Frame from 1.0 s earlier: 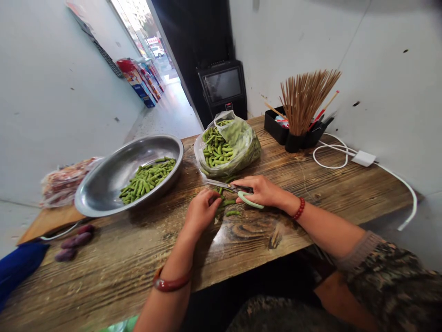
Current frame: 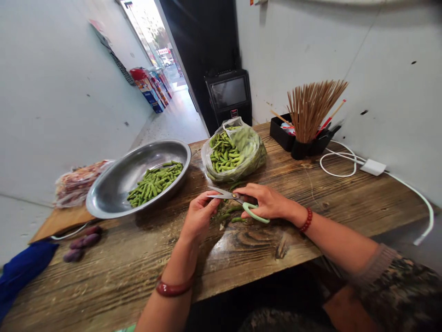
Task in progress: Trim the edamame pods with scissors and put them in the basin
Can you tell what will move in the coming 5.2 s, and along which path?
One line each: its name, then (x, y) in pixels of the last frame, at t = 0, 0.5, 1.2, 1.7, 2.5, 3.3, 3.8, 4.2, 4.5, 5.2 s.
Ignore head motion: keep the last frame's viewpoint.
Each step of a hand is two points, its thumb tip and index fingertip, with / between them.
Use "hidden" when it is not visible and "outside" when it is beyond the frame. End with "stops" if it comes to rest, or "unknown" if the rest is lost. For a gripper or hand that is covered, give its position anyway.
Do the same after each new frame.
scissors with pale green handles: (239, 199) (238, 201) (241, 192) (238, 199) (240, 200) (242, 193) (241, 193) (242, 191) (240, 194) (239, 201)
left hand: (222, 199)/(222, 196) (225, 202)/(226, 200) (216, 197)/(212, 196) (219, 198)/(213, 196) (216, 196)/(213, 194) (214, 196)/(214, 196) (234, 210)/(236, 211) (221, 198)/(218, 197) (219, 198)/(220, 195) (225, 201)/(226, 200)
right hand: (243, 218)/(234, 193) (242, 221)/(234, 195) (241, 209)/(236, 189) (242, 217)/(234, 192) (242, 215)/(235, 194) (243, 207)/(237, 189) (242, 206)/(236, 188) (242, 205)/(237, 187) (241, 210)/(235, 189) (241, 219)/(232, 193)

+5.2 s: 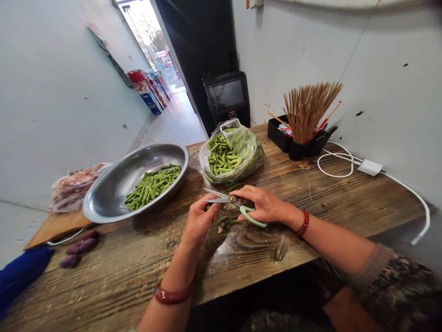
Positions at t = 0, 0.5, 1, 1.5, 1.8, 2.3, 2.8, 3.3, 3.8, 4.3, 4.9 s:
handful of green edamame pods: (209, 206) (209, 206) (209, 206) (209, 195) (211, 200) (211, 201) (209, 199) (212, 206) (216, 210) (202, 206) (205, 207)
left hand: (223, 203)/(224, 202) (225, 204)/(226, 205) (224, 204)/(226, 202) (209, 197)/(206, 196) (216, 199)/(213, 198) (217, 199)/(214, 200) (215, 199)/(212, 199) (218, 203)/(218, 207) (225, 214)/(224, 214) (218, 202)/(216, 200) (224, 206)/(221, 206)
right hand: (240, 221)/(230, 195) (240, 224)/(229, 196) (241, 220)/(231, 197) (239, 214)/(234, 191) (239, 219)/(232, 194) (238, 221)/(232, 195) (239, 218)/(233, 195) (239, 212)/(235, 192) (239, 211)/(234, 191) (239, 221)/(231, 196) (240, 226)/(230, 198)

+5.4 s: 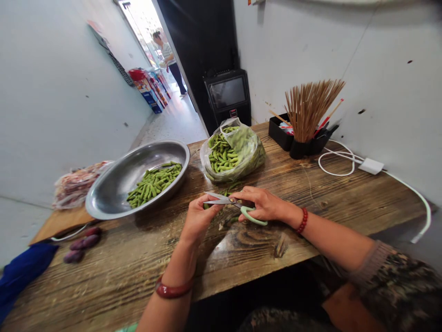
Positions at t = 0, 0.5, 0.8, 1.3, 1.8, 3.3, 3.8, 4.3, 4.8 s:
scissors with pale green handles: (237, 204) (239, 196) (238, 197) (236, 201) (237, 200) (240, 191) (237, 200) stops
left hand: (225, 204)/(223, 203) (213, 195)/(210, 198) (212, 195)/(208, 198) (218, 198)/(214, 199) (218, 197)/(213, 199) (222, 199)/(218, 199) stops
right hand: (241, 222)/(231, 197) (239, 212)/(233, 191) (239, 215)/(233, 192) (239, 219)/(231, 194) (239, 217)/(232, 196) (240, 205)/(236, 188) (240, 218)/(232, 194) (239, 219)/(232, 196) (240, 215)/(232, 196)

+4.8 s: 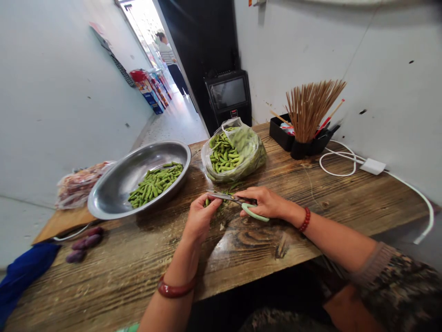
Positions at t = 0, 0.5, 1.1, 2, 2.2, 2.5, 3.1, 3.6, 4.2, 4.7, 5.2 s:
scissors with pale green handles: (238, 201) (240, 198) (239, 199) (238, 200) (237, 199) (241, 191) (242, 187) (248, 177) stops
small pile of loose edamame pods: (225, 202) (225, 202) (225, 202) (225, 202) (225, 202) (225, 202) (225, 202) (234, 190) hidden hidden (225, 211)
left hand: (223, 199)/(220, 201) (216, 195)/(215, 194) (220, 198)/(218, 196) (222, 198)/(219, 198) (221, 199)/(219, 198) (211, 193)/(209, 198) (167, 167)/(163, 157) (229, 192)/(231, 190) (234, 191)/(234, 193) (235, 190)/(234, 184) (227, 198)/(228, 198)
right hand: (241, 215)/(233, 196) (240, 213)/(234, 193) (242, 216)/(234, 193) (241, 217)/(233, 196) (240, 215)/(233, 196) (241, 206)/(236, 188) (243, 200)/(239, 182) (245, 189)/(244, 171) stops

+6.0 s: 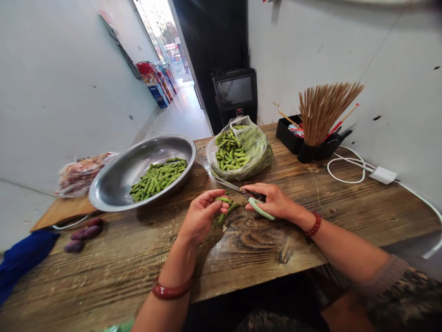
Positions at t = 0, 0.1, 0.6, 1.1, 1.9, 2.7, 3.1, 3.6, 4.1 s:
scissors with pale green handles: (246, 194) (245, 193) (240, 201) stops
single green edamame pod: (224, 199) (222, 198) (213, 197) (215, 202) (216, 202) (212, 201) (213, 203) (213, 202) (210, 198)
left hand: (224, 202)/(225, 192) (222, 200)/(223, 194) (221, 199)/(219, 192) (229, 201)/(229, 199) (228, 202)/(229, 201) (217, 201)/(215, 198) (224, 203)/(224, 198) (225, 203)/(224, 200) (219, 200)/(217, 197)
right hand: (246, 208)/(241, 190) (246, 208)/(241, 190) (244, 219)/(237, 194) (245, 220)/(236, 193) (246, 220)/(238, 197) (243, 222)/(236, 196) (244, 222)/(237, 197) (244, 220)/(237, 198) (244, 215)/(238, 195)

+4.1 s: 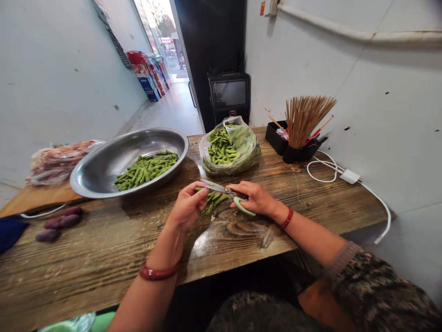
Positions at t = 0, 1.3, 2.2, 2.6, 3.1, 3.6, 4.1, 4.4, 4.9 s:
left hand: (210, 190)/(208, 188) (212, 192)/(213, 190) (218, 197)/(219, 195) (217, 196)/(216, 194) (206, 186)/(201, 187) (215, 191)/(216, 188) (219, 191)/(220, 191) (218, 193)/(219, 193) (217, 194)/(218, 195)

